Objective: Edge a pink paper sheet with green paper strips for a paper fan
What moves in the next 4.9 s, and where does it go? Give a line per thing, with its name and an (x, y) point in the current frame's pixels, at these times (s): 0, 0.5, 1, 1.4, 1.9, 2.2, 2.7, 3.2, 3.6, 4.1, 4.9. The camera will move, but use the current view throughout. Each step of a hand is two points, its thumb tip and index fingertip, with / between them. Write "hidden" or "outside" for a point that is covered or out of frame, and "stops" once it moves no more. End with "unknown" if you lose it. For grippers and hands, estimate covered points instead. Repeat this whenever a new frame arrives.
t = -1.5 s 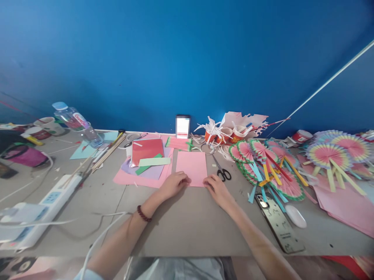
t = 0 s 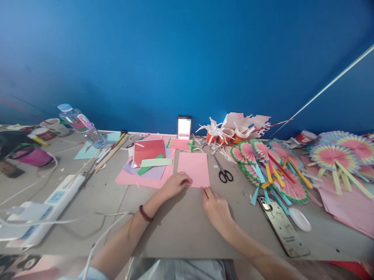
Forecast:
left hand: (189, 183)/(191, 185) (189, 183)/(191, 186) (194, 183)/(194, 186) (196, 184)/(196, 186) (195, 184)/(196, 187) (196, 183)/(195, 184) (193, 185)/(193, 185) (194, 184)/(191, 184) (192, 184)/(189, 185) (191, 184)/(188, 184) (189, 183)/(186, 175)

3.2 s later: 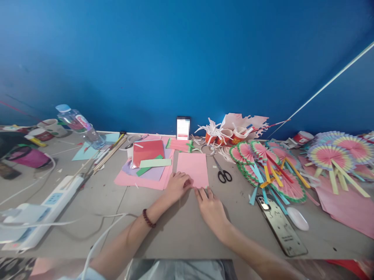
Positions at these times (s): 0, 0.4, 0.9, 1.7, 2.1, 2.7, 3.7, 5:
left hand: (193, 185)/(190, 184) (191, 184)/(188, 186) (190, 185)/(187, 185) (188, 184)/(185, 176) (183, 183)/(182, 185) (178, 181)/(179, 184) (184, 188)/(189, 187) (187, 203)/(189, 188)

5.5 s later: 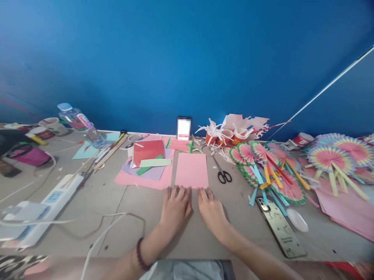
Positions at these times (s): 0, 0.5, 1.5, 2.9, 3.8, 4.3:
left hand: (187, 201)/(191, 188) (173, 188)/(180, 178) (179, 185)/(181, 186) (177, 184)/(179, 186) (177, 183)/(179, 186) (176, 198)/(184, 191)
right hand: (206, 201)/(197, 191) (210, 187)/(203, 184) (208, 187)/(206, 189) (209, 187)/(207, 189) (196, 199)/(190, 190) (196, 200)/(190, 190)

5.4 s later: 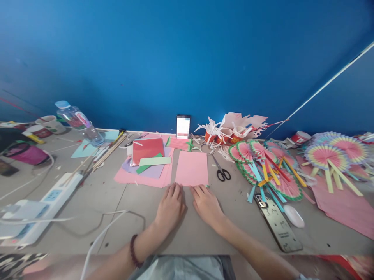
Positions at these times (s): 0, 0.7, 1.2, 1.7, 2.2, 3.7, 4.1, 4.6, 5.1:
left hand: (179, 201)/(184, 187) (172, 188)/(180, 186) (178, 183)/(180, 184) (178, 181)/(180, 182) (170, 177)/(174, 169) (177, 185)/(182, 185) (178, 193)/(184, 183) (179, 184)/(183, 186) (180, 182)/(183, 184)
right hand: (196, 199)/(189, 187) (205, 185)/(200, 182) (211, 183)/(206, 181) (204, 184)/(200, 184) (207, 181)/(203, 182) (208, 185)/(205, 180) (207, 187)/(205, 190) (206, 185)/(203, 186) (206, 181)/(205, 184)

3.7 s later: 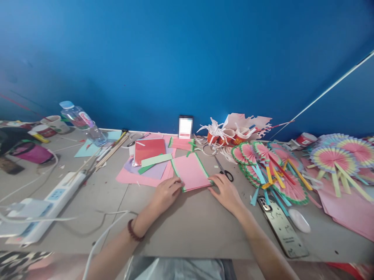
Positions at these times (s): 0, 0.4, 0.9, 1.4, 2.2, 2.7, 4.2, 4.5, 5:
left hand: (179, 186)/(184, 186) (180, 195)/(186, 184) (181, 185)/(185, 187) (182, 183)/(185, 185) (183, 186)/(184, 187) (179, 191)/(183, 190) (188, 200)/(188, 187) (187, 201)/(188, 189) (192, 204)/(195, 188)
right hand: (211, 187)/(208, 182) (209, 188)/(207, 192) (209, 186)/(206, 188) (208, 183)/(207, 186) (208, 184)/(208, 186) (208, 184)/(207, 185) (210, 187)/(208, 189) stops

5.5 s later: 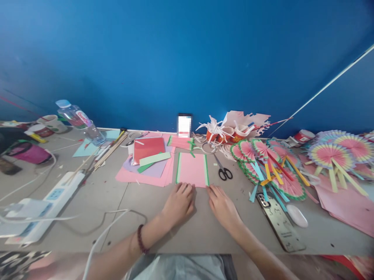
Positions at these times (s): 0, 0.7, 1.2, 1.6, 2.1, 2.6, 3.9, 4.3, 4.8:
left hand: (192, 201)/(197, 187) (192, 204)/(195, 187) (193, 206)/(197, 187) (194, 206)/(197, 187) (191, 205)/(194, 187) (189, 203)/(192, 189) (187, 201)/(188, 186) (178, 187)/(183, 186) (180, 183)/(184, 184)
right hand: (213, 197)/(204, 188) (208, 200)/(202, 188) (206, 201)/(200, 189) (205, 201)/(198, 188) (205, 200)/(199, 189) (205, 200)/(202, 189) (206, 200)/(201, 190) (209, 193)/(202, 190) (206, 186)/(203, 186)

